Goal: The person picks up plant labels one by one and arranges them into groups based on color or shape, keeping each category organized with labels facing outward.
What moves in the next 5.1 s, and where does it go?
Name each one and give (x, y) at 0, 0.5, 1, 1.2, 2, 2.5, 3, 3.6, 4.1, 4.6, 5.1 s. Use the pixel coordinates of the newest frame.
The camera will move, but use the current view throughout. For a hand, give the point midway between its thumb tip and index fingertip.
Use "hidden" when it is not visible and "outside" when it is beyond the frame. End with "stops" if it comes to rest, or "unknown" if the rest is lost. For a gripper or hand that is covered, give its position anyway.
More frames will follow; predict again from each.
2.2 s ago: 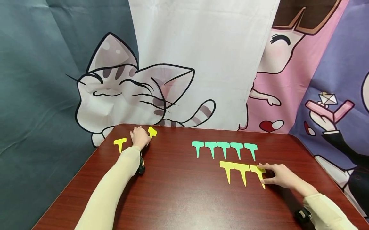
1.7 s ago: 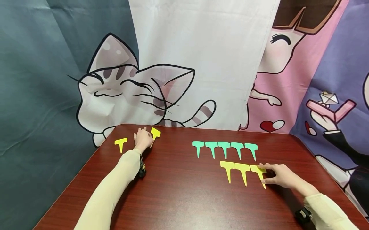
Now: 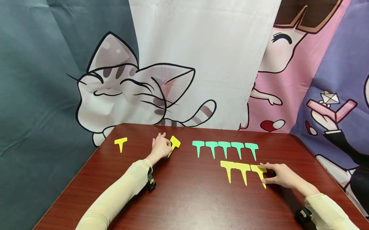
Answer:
yellow T-shaped plant label: (175, 143) (181, 147) (189, 152) (194, 154) (204, 161) (208, 163) (210, 165) (213, 165) stops
left hand: (169, 151) (174, 155) (181, 160) (186, 162) (199, 169) (202, 170) (203, 171) (206, 173) (209, 173) (206, 168) (198, 155)

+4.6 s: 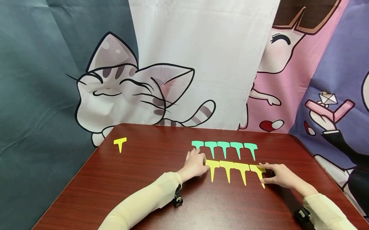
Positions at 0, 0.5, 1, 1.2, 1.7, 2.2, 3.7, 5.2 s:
left hand: (206, 167) (198, 155) (185, 151) (181, 151) (173, 148) (160, 145) (127, 143) (117, 145)

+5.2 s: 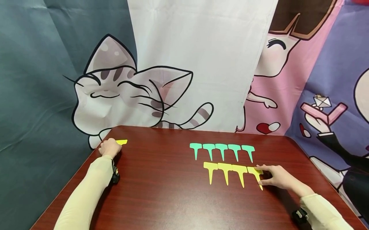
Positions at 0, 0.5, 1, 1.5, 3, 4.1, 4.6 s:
yellow T-shaped plant label: (121, 143) (122, 143) (123, 143) (123, 143) (127, 142) (139, 144) (149, 146)
left hand: (114, 148) (114, 147) (114, 148) (116, 150) (121, 151) (134, 152) (143, 154)

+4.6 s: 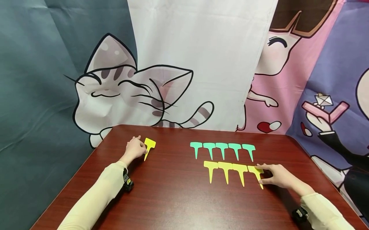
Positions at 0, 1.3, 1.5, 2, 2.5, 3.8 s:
yellow T-shaped plant label: (149, 145) (170, 151) (173, 152) (181, 157) (188, 160) (194, 164)
left hand: (143, 153) (164, 159) (167, 160) (175, 163) (182, 169) (189, 172)

